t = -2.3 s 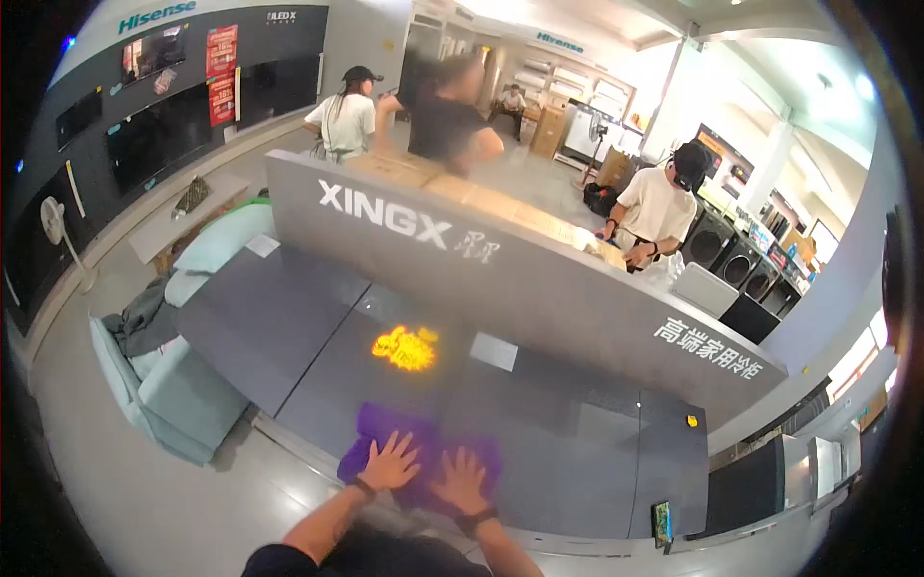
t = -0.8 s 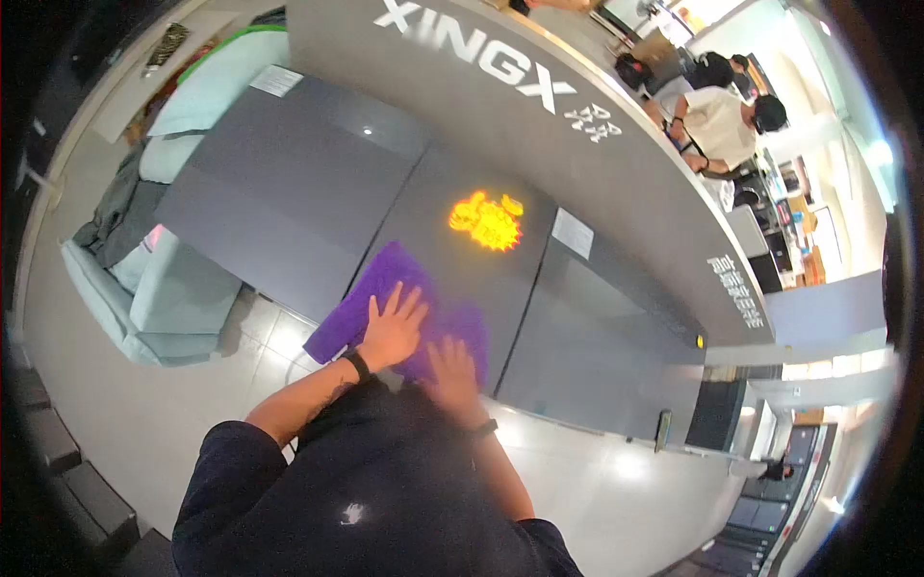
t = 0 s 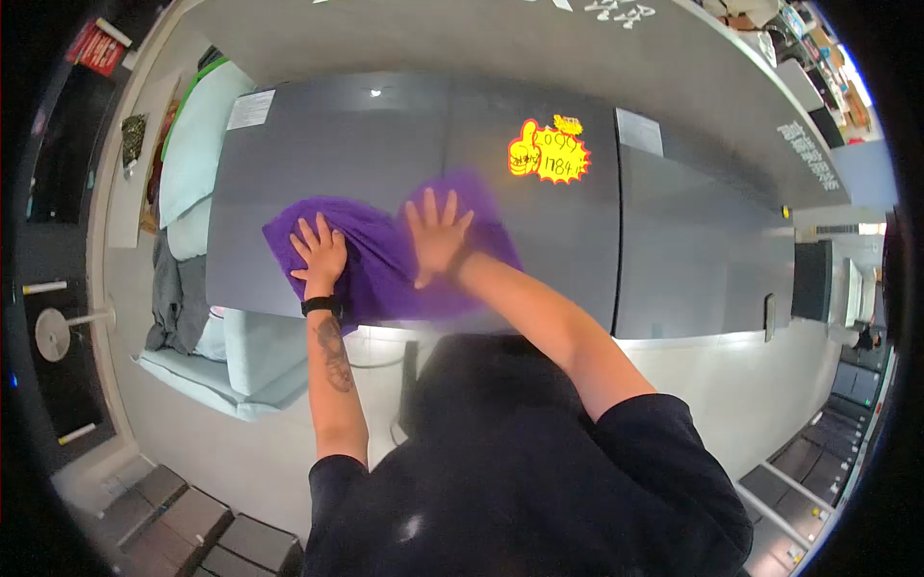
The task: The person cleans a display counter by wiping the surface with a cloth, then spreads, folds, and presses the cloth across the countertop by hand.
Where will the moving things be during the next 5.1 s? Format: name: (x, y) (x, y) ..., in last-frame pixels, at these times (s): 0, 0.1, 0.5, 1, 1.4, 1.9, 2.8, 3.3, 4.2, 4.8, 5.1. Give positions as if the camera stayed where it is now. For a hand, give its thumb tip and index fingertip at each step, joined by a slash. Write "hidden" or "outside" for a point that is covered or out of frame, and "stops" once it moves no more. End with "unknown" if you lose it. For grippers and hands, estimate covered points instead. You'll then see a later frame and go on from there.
purple cloth: (390, 257) (387, 251) (412, 264) (571, 293) (649, 290) (635, 293) (364, 241) (392, 242) (575, 271) (474, 253) (520, 251)
left hand: (337, 232)/(319, 216) (329, 225)/(312, 208) (379, 259)/(352, 238) (542, 297)/(513, 263) (642, 312)/(619, 276) (629, 312)/(627, 289) (328, 220)/(315, 204) (349, 225)/(332, 203) (546, 274)/(530, 244) (425, 235)/(396, 215) (473, 250)/(450, 222)
right hand: (420, 287)/(411, 204) (415, 281)/(408, 198) (457, 295)/(445, 241) (616, 321)/(633, 283) (681, 303)/(692, 274) (667, 300)/(662, 282) (410, 281)/(385, 254) (448, 268)/(431, 240) (612, 296)/(617, 262) (518, 278)/(520, 245) (579, 283)/(578, 260)

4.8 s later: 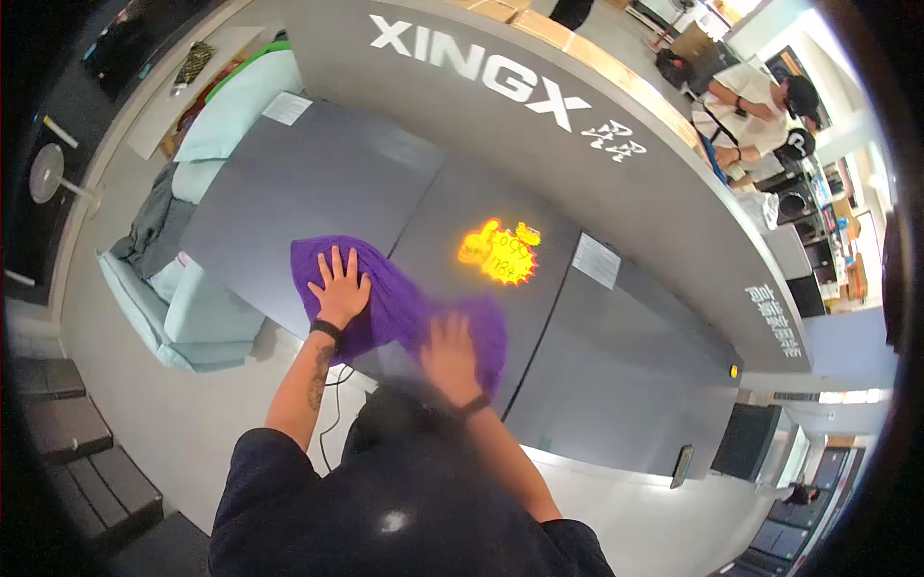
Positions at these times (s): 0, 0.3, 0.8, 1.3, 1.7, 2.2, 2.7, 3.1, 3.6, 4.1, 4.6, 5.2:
purple cloth: (400, 312) (438, 325) (503, 369) (443, 342) (321, 283) (388, 315) (487, 394) (467, 388) (439, 358) (373, 327) (314, 312) (298, 263)
left hand: (367, 280)/(353, 253) (401, 309)/(392, 278) (482, 377)/(486, 342) (416, 349)/(418, 312) (283, 265)/(273, 238) (354, 308)/(357, 272) (449, 419)/(461, 385) (423, 407)/(438, 387) (402, 384)/(413, 359) (323, 328)/(326, 307) (306, 317)/(287, 286) (298, 272)/(287, 240)
right hand: (427, 348)/(440, 321) (479, 373)/(486, 353) (542, 401)/(552, 386) (475, 361)/(478, 365) (345, 305)/(358, 288) (427, 351)/(441, 332) (533, 425)/(550, 412) (493, 386)/(505, 371) (489, 374)/(508, 357) (423, 331)/(447, 319) (320, 353)/(336, 322) (298, 294)/(318, 253)

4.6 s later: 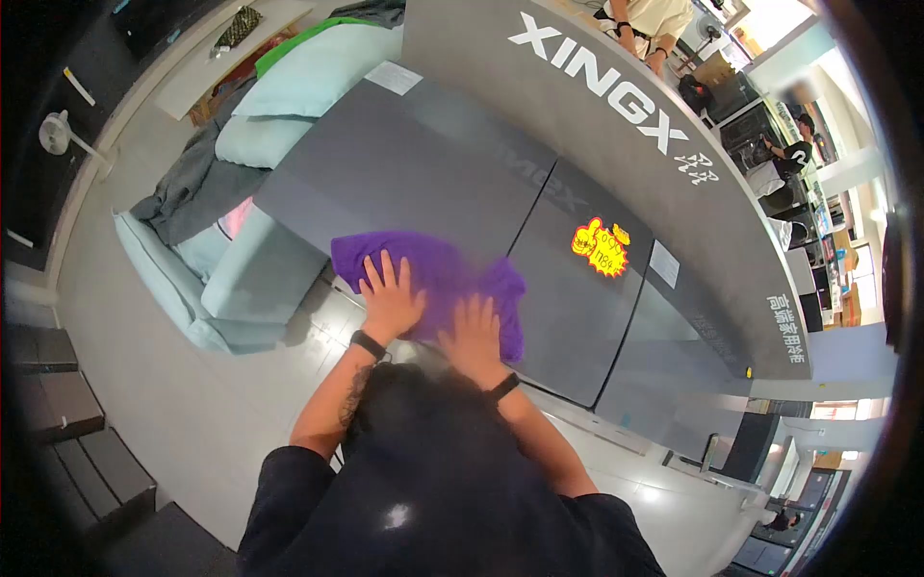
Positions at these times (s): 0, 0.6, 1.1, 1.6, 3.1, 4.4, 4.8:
purple cloth: (435, 288) (416, 236) (428, 253) (427, 241) (455, 112) (408, 254) (428, 184)
left hand: (422, 294)/(401, 259) (416, 245)/(402, 211) (425, 270)/(414, 234) (433, 243)/(425, 207) (455, 108)/(449, 92) (391, 253)/(386, 214) (410, 174)/(410, 143)
right hand: (440, 331)/(461, 299) (416, 268)/(438, 228) (453, 295)/(464, 259) (435, 276)/(466, 240) (444, 129)/(469, 109) (411, 277)/(456, 247) (423, 218)/(477, 186)

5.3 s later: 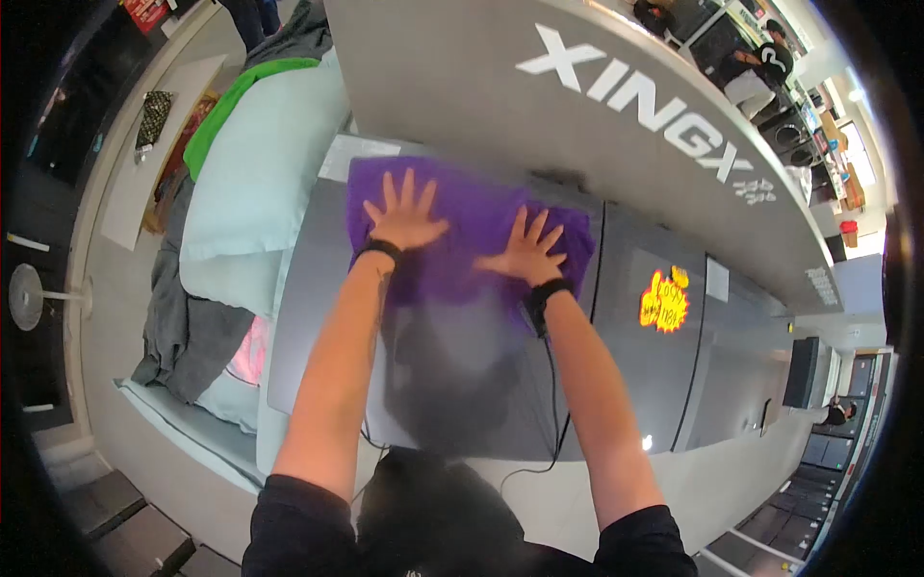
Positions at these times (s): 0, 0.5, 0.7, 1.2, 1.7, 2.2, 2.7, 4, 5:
purple cloth: (466, 231) (455, 313) (444, 365) (446, 355) (449, 318) (462, 343) (471, 328) (483, 419) (491, 357)
left hand: (446, 227)/(428, 183) (443, 330)/(424, 277) (436, 389)/(418, 331) (449, 361)/(422, 304) (460, 323)/(426, 266) (475, 392)/(458, 342) (485, 357)/(471, 308) (456, 440)/(446, 403) (483, 341)/(451, 299)
right hand: (472, 269)/(527, 212) (468, 361)/(505, 308) (457, 406)/(493, 362) (442, 383)/(482, 336) (464, 346)/(491, 289) (509, 370)/(508, 328) (522, 339)/(517, 302) (508, 448)/(526, 414) (497, 387)/(542, 335)

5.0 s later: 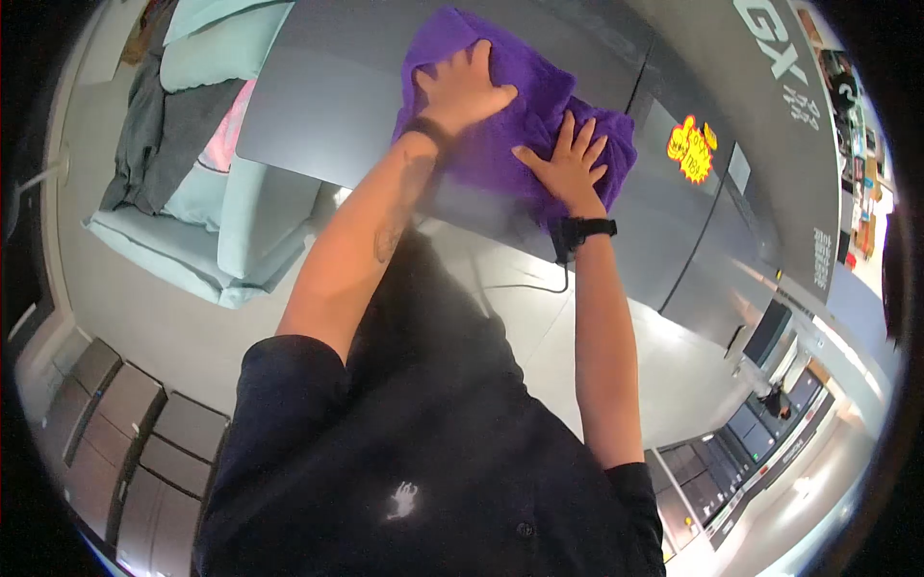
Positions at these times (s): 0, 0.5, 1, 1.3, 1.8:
purple cloth: (513, 118) (485, 145) (487, 136) (501, 155) (504, 155)
left hand: (510, 93)/(480, 46) (461, 142)/(469, 102) (441, 117)/(452, 93) (417, 147)/(432, 128) (418, 169)/(435, 156)
right hand: (512, 154)/(570, 116) (509, 203)/(554, 173) (512, 172)/(561, 144) stops

